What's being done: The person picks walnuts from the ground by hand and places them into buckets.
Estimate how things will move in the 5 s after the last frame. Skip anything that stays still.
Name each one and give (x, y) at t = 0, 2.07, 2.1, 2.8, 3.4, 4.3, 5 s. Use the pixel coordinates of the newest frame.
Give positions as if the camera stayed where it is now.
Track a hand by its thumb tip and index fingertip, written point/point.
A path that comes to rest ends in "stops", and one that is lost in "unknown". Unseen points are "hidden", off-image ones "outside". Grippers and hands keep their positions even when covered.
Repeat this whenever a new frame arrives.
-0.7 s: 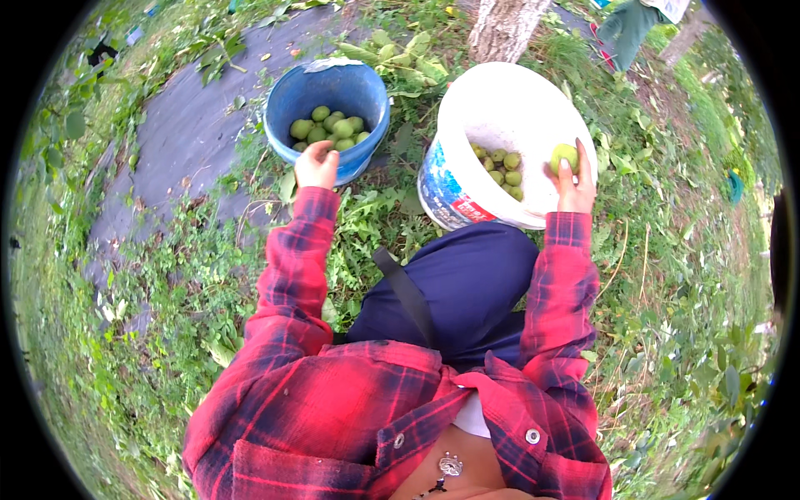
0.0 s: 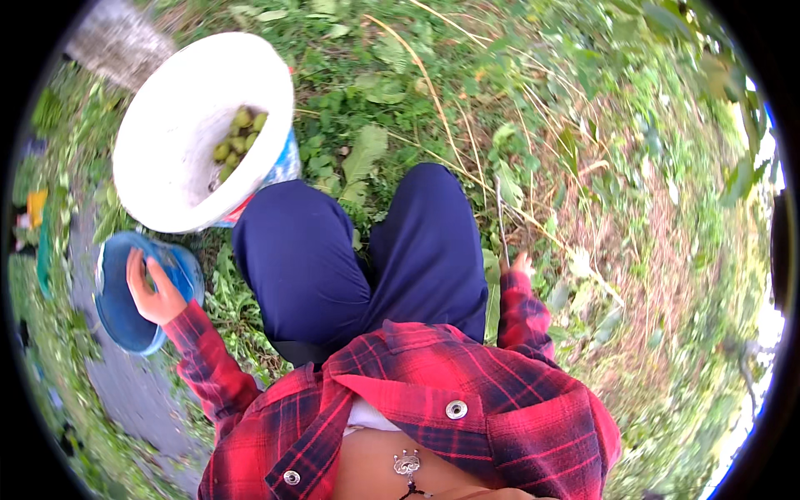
blue bucket of green walnuts: (148, 291) (148, 291) (148, 291) (148, 291) (148, 291) (148, 291) (141, 334)
white bucket with blue label: (208, 135) (214, 132) (217, 127) (233, 144) stops
thin wooden stick: (502, 227) (298, 42) (287, 38) (262, 70) (381, 148) hidden (135, 122)
left hand: (150, 261)/(141, 253) (248, 172)/(244, 185) (247, 173)/(243, 189) (261, 194)/(259, 207) (320, 434)/(316, 422) (183, 342)/(197, 357) (200, 392)/(208, 392)
right hand: (497, 260)/(514, 251) (378, 101)/(388, 109) (354, 95)/(365, 94) (312, 106)/(321, 87) (359, 113)/(353, 115) (414, 22)/(423, 14) (134, 94)/(136, 95)

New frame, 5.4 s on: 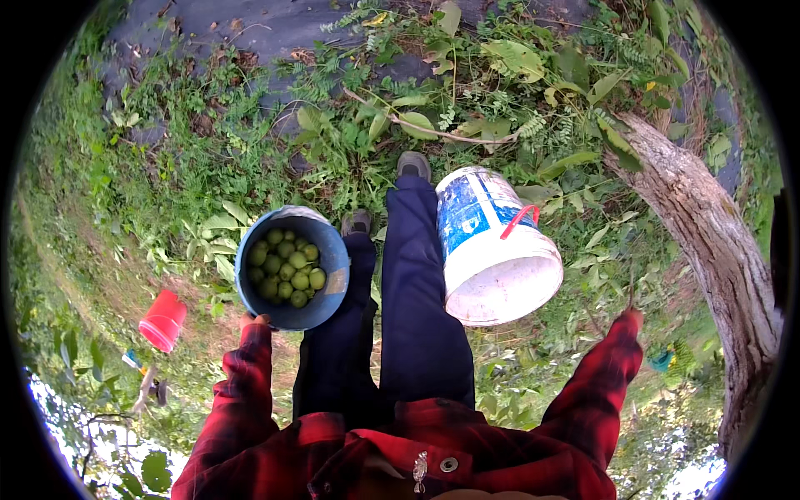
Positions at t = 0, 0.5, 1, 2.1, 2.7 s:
blue bucket of green walnuts: (292, 267) (292, 265) (294, 266) (317, 352) (352, 350)
white bucket with blue label: (495, 246) (492, 244) (495, 227) (498, 139) (484, 157)
thin wooden stick: (631, 287) (524, 204) (515, 219) (514, 108) (492, 124)
left hand: (269, 313)/(265, 306) (301, 317)/(302, 314) (314, 320)/(314, 316) (373, 378)/(372, 375) (383, 368)/(388, 357)
right hand: (633, 304)/(635, 306) (512, 268)/(513, 277) (495, 261)/(511, 270) (549, 195)/(566, 185) (526, 210)/(563, 205)

